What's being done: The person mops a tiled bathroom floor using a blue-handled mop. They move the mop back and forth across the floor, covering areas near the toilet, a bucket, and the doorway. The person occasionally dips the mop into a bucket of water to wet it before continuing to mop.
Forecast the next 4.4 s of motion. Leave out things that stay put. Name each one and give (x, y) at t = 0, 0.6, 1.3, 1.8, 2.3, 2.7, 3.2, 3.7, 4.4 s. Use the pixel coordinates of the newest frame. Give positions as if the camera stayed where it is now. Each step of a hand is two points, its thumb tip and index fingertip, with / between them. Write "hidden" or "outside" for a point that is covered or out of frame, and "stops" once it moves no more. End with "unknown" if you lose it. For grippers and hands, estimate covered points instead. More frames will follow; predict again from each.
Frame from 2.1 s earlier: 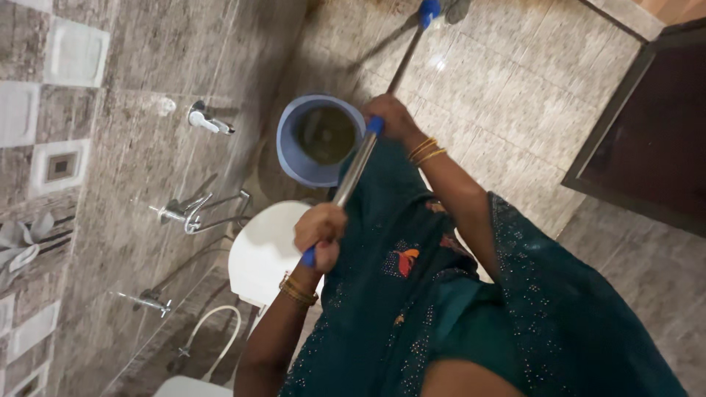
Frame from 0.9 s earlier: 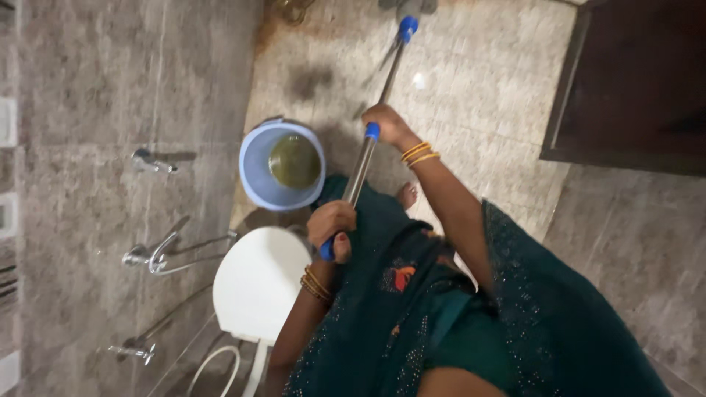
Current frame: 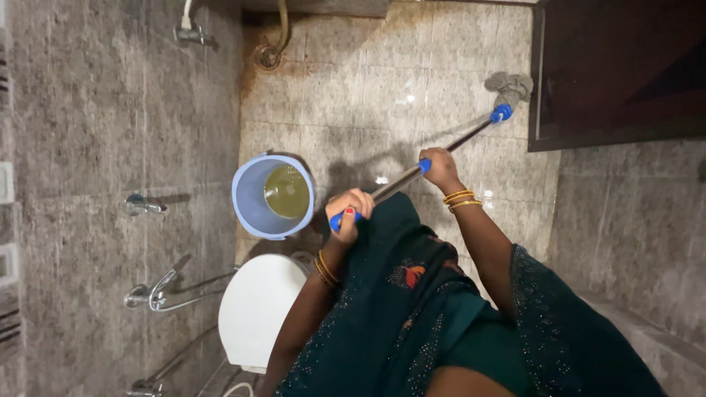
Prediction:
blue-handled string mop: (425, 165) (405, 140) (392, 80) (438, 25) outside outside outside outside outside
left hand: (350, 207)/(358, 213) (407, 229)/(411, 234) (533, 117)/(526, 114) (625, 17)/(626, 5) outside outside outside outside outside
right hand: (420, 163)/(422, 161) (391, 145)/(394, 138) (377, 102)/(378, 100) (417, 63)/(416, 63) (496, 33)/(488, 21) (494, 29)/(503, 13) (520, 38)/(530, 23) (510, 36)/(517, 20) (504, 22)/(507, 8)

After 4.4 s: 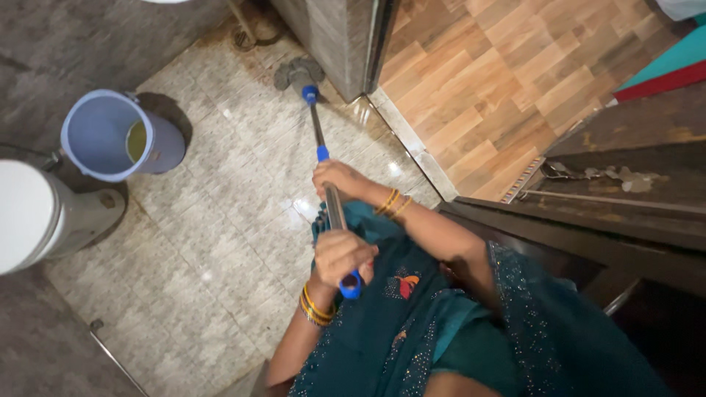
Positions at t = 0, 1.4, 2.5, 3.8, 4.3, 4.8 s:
blue-handled string mop: (322, 154) (302, 143) (285, 138) (294, 163) (290, 138) (303, 169)
left hand: (370, 253)/(373, 250) (360, 222)/(358, 221) (340, 209)/(337, 209) (358, 241)/(349, 246) (353, 206)/(343, 209) (377, 246)/(363, 252)
right hand: (320, 196)/(328, 190) (320, 170)/(314, 159) (294, 190)/(308, 186) (305, 209)/(321, 208) (303, 182)/(315, 180) (318, 217)/(333, 213)

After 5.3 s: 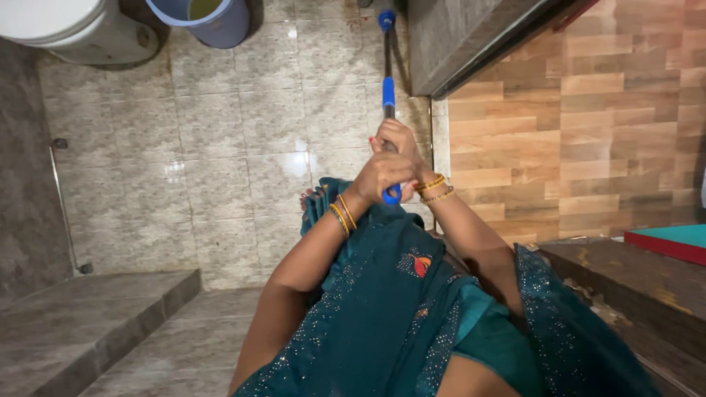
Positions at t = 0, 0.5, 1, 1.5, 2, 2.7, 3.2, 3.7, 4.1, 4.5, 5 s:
blue-handled string mop: (388, 93) (407, 124) (398, 97) (377, 130) (372, 100) (375, 99) (371, 126) (400, 76) (442, 63) (466, 95) (457, 162)
left hand: (410, 184)/(407, 182) (454, 228)/(440, 228) (422, 191)/(419, 191) (390, 228)/(383, 230) (376, 190)/(368, 188) (364, 184)/(360, 189) (391, 232)/(369, 230) (427, 167)/(415, 164) (506, 151)/(486, 151) (578, 174)/(552, 180) (612, 262)/(576, 273)
right hand: (370, 140)/(383, 143) (395, 173)/(409, 181) (380, 150)/(392, 153) (351, 181)/(367, 186) (341, 148)/(354, 150) (340, 158)/(351, 157) (346, 174)/(361, 180) (382, 130)/(389, 125) (422, 98)/(421, 87) (436, 108)/(432, 102) (426, 167)/(418, 171)

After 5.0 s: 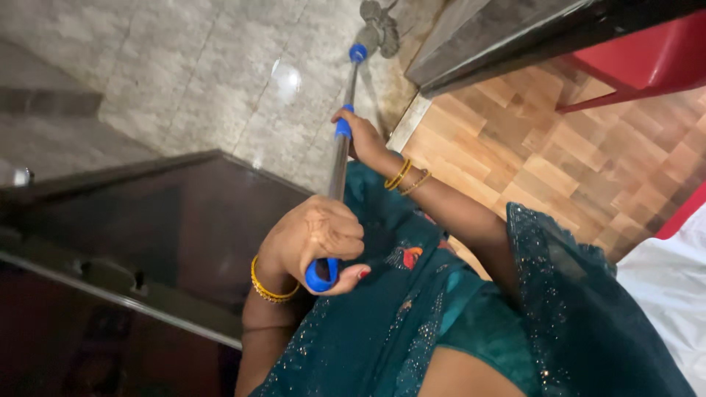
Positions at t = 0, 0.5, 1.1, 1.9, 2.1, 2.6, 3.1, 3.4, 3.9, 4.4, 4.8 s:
blue-handled string mop: (345, 122) (314, 122) (306, 119) (415, 186) (428, 213) (417, 248) (449, 258) (492, 249) (525, 208) (525, 239) (498, 289)
left hand: (366, 266)/(329, 255) (422, 207)/(403, 214) (441, 147)/(424, 162) (535, 285)/(510, 290) (540, 330)/(510, 336) (547, 350)/(521, 371) (590, 332)/(579, 358) (642, 339)/(626, 359) (650, 307)/(634, 316) (660, 340)/(630, 345) (643, 382)/(615, 381)
right hand: (342, 125)/(334, 124) (317, 115)/(306, 117) (305, 126)/(310, 117) (397, 172)/(403, 169) (403, 193)/(412, 191) (389, 234)/(394, 227) (413, 246)/(417, 234) (447, 237)/(451, 226) (475, 193)/(483, 186) (475, 211)/(484, 212) (452, 262)/(459, 262)

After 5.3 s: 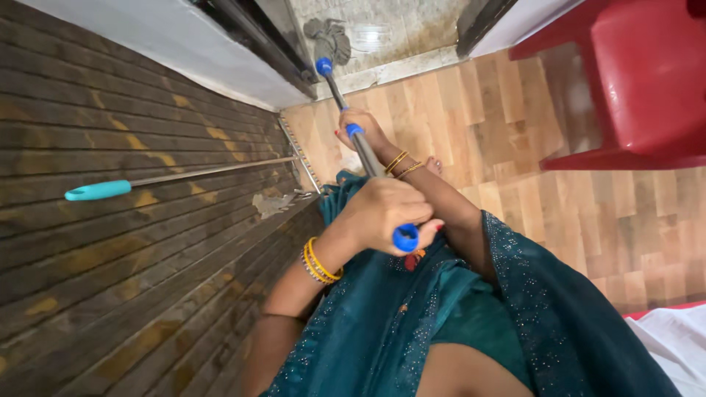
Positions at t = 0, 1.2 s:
blue-handled string mop: (352, 127) (455, 77)
left hand: (438, 224)/(409, 225) (468, 153)/(460, 155)
right hand: (337, 132)/(346, 132) (428, 95)/(432, 80)

